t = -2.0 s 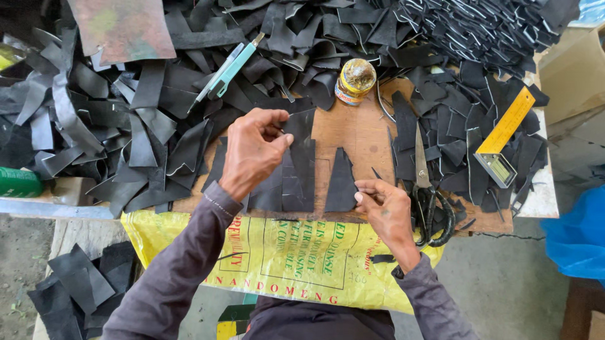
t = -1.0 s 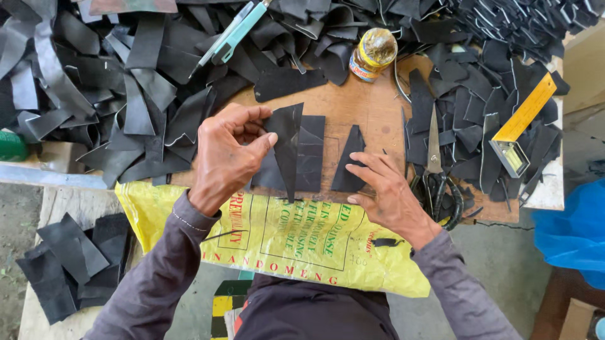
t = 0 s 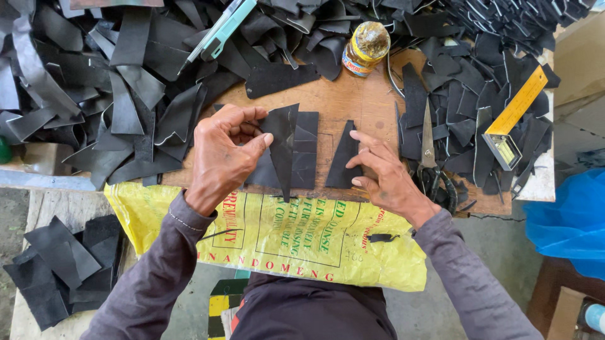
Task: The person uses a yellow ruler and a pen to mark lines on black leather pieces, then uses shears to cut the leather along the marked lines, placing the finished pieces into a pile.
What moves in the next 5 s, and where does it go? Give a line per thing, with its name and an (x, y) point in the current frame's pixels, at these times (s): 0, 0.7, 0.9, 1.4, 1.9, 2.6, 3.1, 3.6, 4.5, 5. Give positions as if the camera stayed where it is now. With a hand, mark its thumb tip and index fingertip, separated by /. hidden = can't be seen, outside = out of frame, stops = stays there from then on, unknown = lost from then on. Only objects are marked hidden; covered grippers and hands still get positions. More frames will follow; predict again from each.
triangular black leather piece: (282, 140) (282, 142) (283, 144) (283, 145) (284, 148) (283, 148) (327, 142) (332, 142) stops
left hand: (270, 137)/(267, 114) (269, 139)/(265, 116) (270, 140)/(267, 117) (271, 141)/(269, 118) (272, 145)/(270, 122) (271, 145)/(269, 124) (316, 135)/(316, 116) (320, 137)/(324, 119) (325, 156)/(325, 127) (325, 159)/(325, 126)
right hand: (357, 184)/(353, 168) (345, 191)/(353, 156) (345, 191)/(354, 155) (345, 193)/(351, 153) (351, 198)/(342, 154) (336, 188)/(346, 156) (336, 184)/(349, 137) (335, 183)/(360, 127) (333, 181)/(362, 144) (339, 174)/(362, 144)

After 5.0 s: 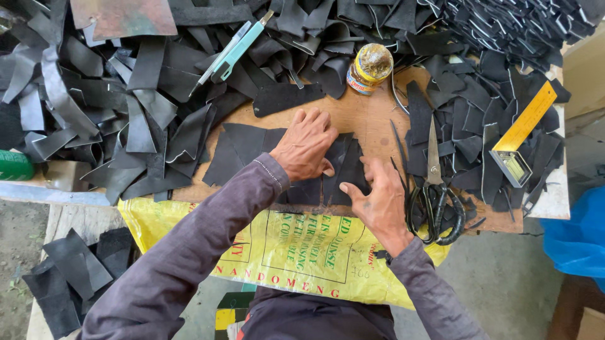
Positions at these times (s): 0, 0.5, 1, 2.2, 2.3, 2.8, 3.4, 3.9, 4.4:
triangular black leather piece: (337, 156) (337, 158) (337, 159) (338, 162) (339, 164) (346, 164) stops
tapered black leather piece: (353, 173) (353, 173) (353, 174) (385, 197) stops
light blue utility knife: (238, 50) (238, 50) (238, 50) (238, 26) (238, 32) (236, 33) (241, 19) (228, 148) (291, 117)
white ballpoint pen: (221, 57) (221, 57) (221, 57) (226, 17) (226, 24) (206, 11) (238, 35) (220, 167) (287, 128)
left hand: (328, 173)/(327, 141) (322, 164)/(330, 141) (325, 152)/(331, 134) (230, 54)/(220, 44) (228, 56)/(220, 48) (216, 42)/(206, 35) (230, 51)/(222, 40) (241, 158)/(249, 166) (285, 135)/(283, 124)
right hand: (342, 188)/(364, 158) (338, 193)/(362, 158) (350, 182)/(372, 163) (349, 154)/(358, 135) (355, 151)/(361, 137) (359, 149)/(361, 137) (359, 149)/(366, 136) (490, 167)/(499, 160) (502, 171)/(524, 147)

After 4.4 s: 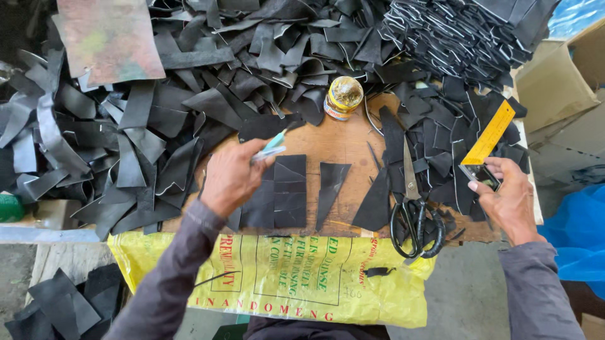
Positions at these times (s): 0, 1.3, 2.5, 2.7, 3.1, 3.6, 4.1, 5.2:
triangular black leather piece: (330, 187) (330, 187) (318, 184) (334, 178) (345, 178) (327, 200) stops
yellow try-square ruler: (488, 139) (392, 184) (327, 209) (310, 203) (254, 199) (252, 193) (259, 195) (258, 54)
light blue utility knife: (273, 144) (285, 221) (300, 262) (272, 274) (218, 283) (221, 274) (225, 272) hidden
white ballpoint pen: (268, 154) (247, 128) stops
left hand: (270, 161)/(268, 151) (285, 228)/(278, 207) (318, 251)/(324, 254) (294, 257)/(301, 258) (247, 257)/(250, 256) (248, 252)/(254, 251) (251, 249)/(256, 247) unknown
right hand: (472, 186)/(488, 163) (391, 263)/(412, 233) (351, 176)/(346, 163) (350, 176)/(343, 164) (363, 184)/(363, 171) (343, 211)/(345, 207) (338, 212)/(341, 206) (389, 200)/(389, 190)

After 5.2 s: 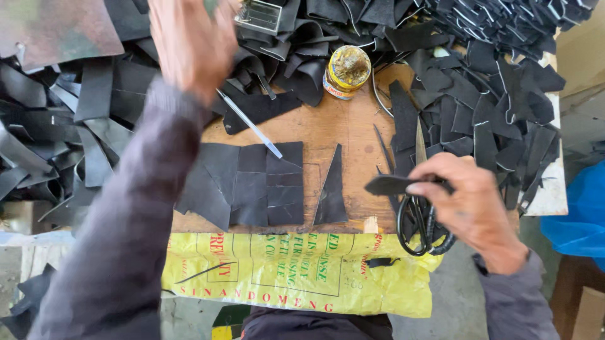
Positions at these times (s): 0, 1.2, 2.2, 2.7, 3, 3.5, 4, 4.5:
tapered black leather piece: (392, 185) (306, 174) (316, 172) (310, 174) (309, 172) (315, 172) (313, 176) (416, 37)
light blue utility knife: hidden (302, 117) (298, 117) (302, 134) (295, 135) (298, 144) (293, 161) (383, 22)
right hand: (407, 189)/(408, 178) (326, 204)/(329, 172) (327, 204)/(331, 168) (326, 205)/(333, 171) (325, 205)/(333, 173) (327, 204)/(332, 169) (326, 203)/(327, 164) (336, 194)/(344, 165)

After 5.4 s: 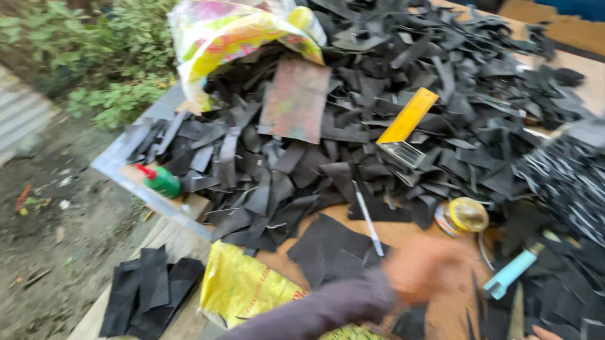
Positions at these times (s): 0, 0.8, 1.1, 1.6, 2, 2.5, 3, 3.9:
stained pinkish sheet: (296, 100) (280, 49) (302, 13) (357, 115) stops
long black leather scrap: hidden hidden hidden hidden hidden (402, 274) (404, 288) (408, 284)
left hand: (455, 259)/(463, 255) (241, 31)/(240, 30) outside (311, 90)/(306, 88) (321, 144)/(319, 134) (407, 245)/(404, 241) (408, 265)/(409, 257) (388, 293)/(398, 271)
right hand: (521, 322)/(531, 313) (449, 280)/(453, 265) (438, 279)/(442, 265) (442, 296)/(448, 287) (439, 302)/(442, 296) (402, 319)/(418, 293) stops

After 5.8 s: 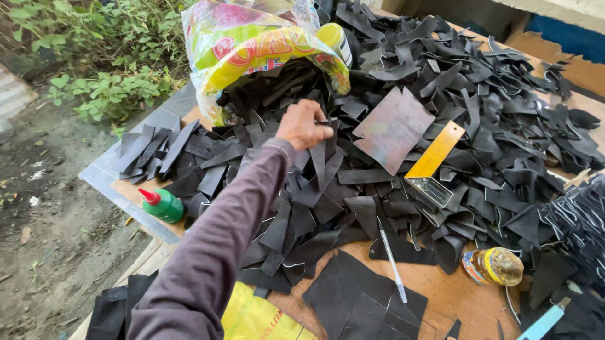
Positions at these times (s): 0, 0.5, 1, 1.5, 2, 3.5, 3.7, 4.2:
long black leather scrap: (321, 154) (313, 138) stops
pointed black leather scrap: hidden hidden hidden (399, 193) (441, 331) (439, 334) (442, 329) (445, 321)
left hand: (330, 131)/(319, 120) (309, 91)/(318, 82) (308, 111)/(299, 101) (396, 199)/(398, 189) (438, 306)/(442, 302) (440, 315)/(443, 300) (442, 306)/(441, 296) (446, 295)/(447, 287)

